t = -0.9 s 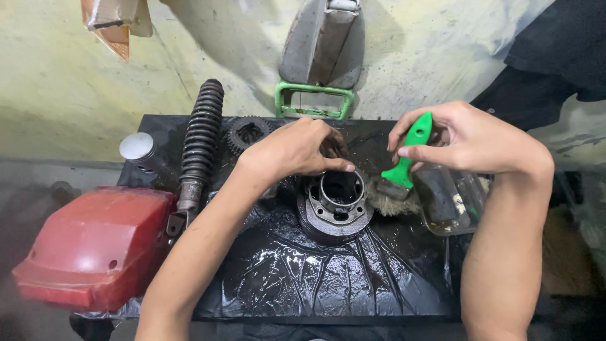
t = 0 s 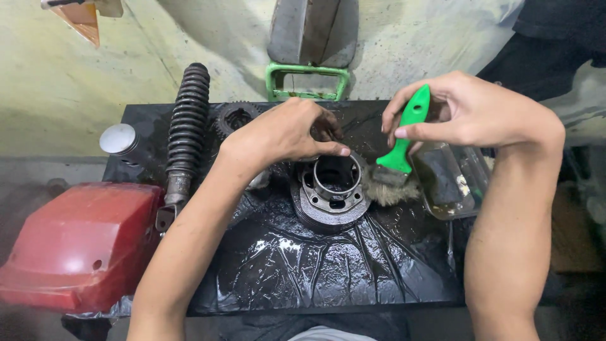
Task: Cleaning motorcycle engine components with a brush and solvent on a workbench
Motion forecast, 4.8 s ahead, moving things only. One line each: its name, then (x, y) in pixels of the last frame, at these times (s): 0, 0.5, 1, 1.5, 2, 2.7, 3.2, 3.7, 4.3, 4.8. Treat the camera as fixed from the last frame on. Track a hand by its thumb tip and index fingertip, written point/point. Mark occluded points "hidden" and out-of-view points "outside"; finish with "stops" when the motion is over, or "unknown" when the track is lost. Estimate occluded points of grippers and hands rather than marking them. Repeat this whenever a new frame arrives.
green-handled paintbrush: (402, 147) (405, 139) (389, 126) (413, 155) (403, 167) (397, 161) (394, 163) (400, 235) (342, 300) (375, 283)
left hand: (350, 154)/(336, 140) (348, 153)/(337, 141) (339, 157)/(308, 141) (339, 157)/(307, 148) (339, 157)/(308, 147) (338, 158)/(311, 147) stops
right hand: (400, 136)/(385, 129) (401, 129)/(393, 125) (397, 133)/(384, 137) (419, 161)/(409, 167) (411, 172)/(405, 178) (413, 161)/(397, 171) (391, 173)/(386, 174) (406, 244)/(395, 239) (355, 334)/(349, 329) (385, 308)/(377, 298)

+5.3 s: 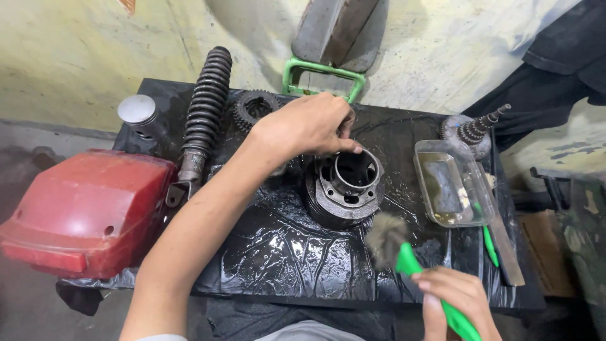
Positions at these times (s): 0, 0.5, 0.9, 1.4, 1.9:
green-handled paintbrush: (419, 275) (331, 250) (345, 258) (330, 251) (329, 249)
right hand: (433, 289)/(421, 285) (330, 274)/(325, 269) (339, 282)/(339, 284) (348, 280)/(328, 283) (358, 284)/(327, 281)

